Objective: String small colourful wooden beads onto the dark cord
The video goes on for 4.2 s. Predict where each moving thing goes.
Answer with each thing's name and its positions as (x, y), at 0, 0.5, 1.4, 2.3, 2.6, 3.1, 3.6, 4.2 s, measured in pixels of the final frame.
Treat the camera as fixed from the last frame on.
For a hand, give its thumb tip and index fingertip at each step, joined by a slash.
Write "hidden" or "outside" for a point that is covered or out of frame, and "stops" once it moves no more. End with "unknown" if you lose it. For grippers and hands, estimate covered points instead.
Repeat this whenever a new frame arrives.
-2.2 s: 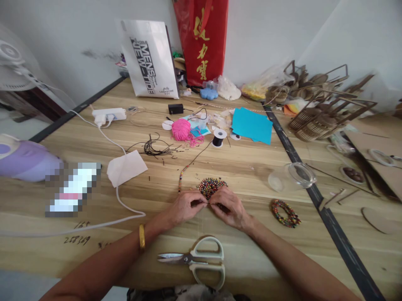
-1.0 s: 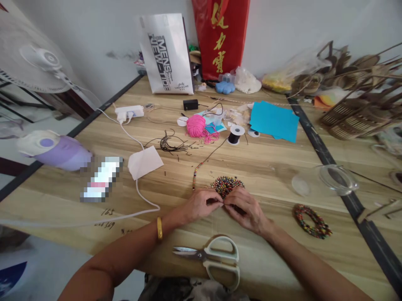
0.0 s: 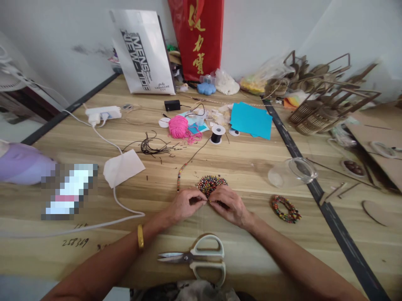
right hand: (212, 204)/(209, 203) (212, 204)/(208, 203) (212, 204)/(209, 204) (209, 208)/(206, 210) (209, 207)/(206, 212) (209, 207)/(206, 209) stops

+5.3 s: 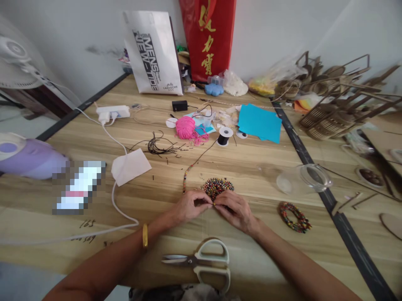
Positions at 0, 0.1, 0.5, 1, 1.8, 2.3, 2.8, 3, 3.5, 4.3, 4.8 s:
right hand: (217, 207)/(213, 206) (217, 208)/(213, 207) (216, 209)/(212, 208) (217, 211)/(214, 210) (218, 211)/(213, 209) (224, 201)/(220, 199) (224, 207)/(224, 208) (221, 207)/(222, 209) (218, 203)/(219, 207) (218, 205)/(215, 205) (217, 206)/(214, 206)

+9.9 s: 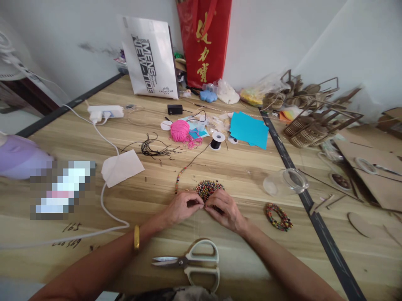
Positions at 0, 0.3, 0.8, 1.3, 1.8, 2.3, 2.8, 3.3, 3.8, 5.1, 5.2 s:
left hand: (201, 206)/(203, 208) (201, 206)/(203, 208) (202, 202)/(203, 205) (201, 209)/(201, 209) (201, 204)/(201, 207) (202, 207)/(203, 210) (202, 205)/(203, 207) (188, 185)/(195, 184) (205, 210)/(205, 209) (201, 206)/(203, 208) (201, 205)/(202, 207)
right hand: (207, 209)/(205, 208) (207, 209)/(205, 208) (207, 210)/(205, 209) (208, 208)/(205, 208) (207, 209)/(205, 209) (206, 210)/(204, 209) (209, 206)/(205, 207) (210, 208)/(207, 207) (210, 210)/(205, 209) (213, 204)/(209, 203) (215, 200)/(212, 200)

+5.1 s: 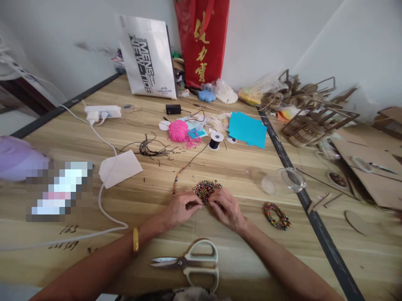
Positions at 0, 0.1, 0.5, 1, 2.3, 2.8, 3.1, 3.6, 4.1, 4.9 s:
right hand: (211, 204)/(208, 203) (214, 200)/(210, 200) (215, 198)/(215, 200) (216, 208)/(217, 211) (212, 203)/(213, 208) (209, 207)/(210, 210) (205, 210)/(202, 210) (207, 208)/(202, 207) stops

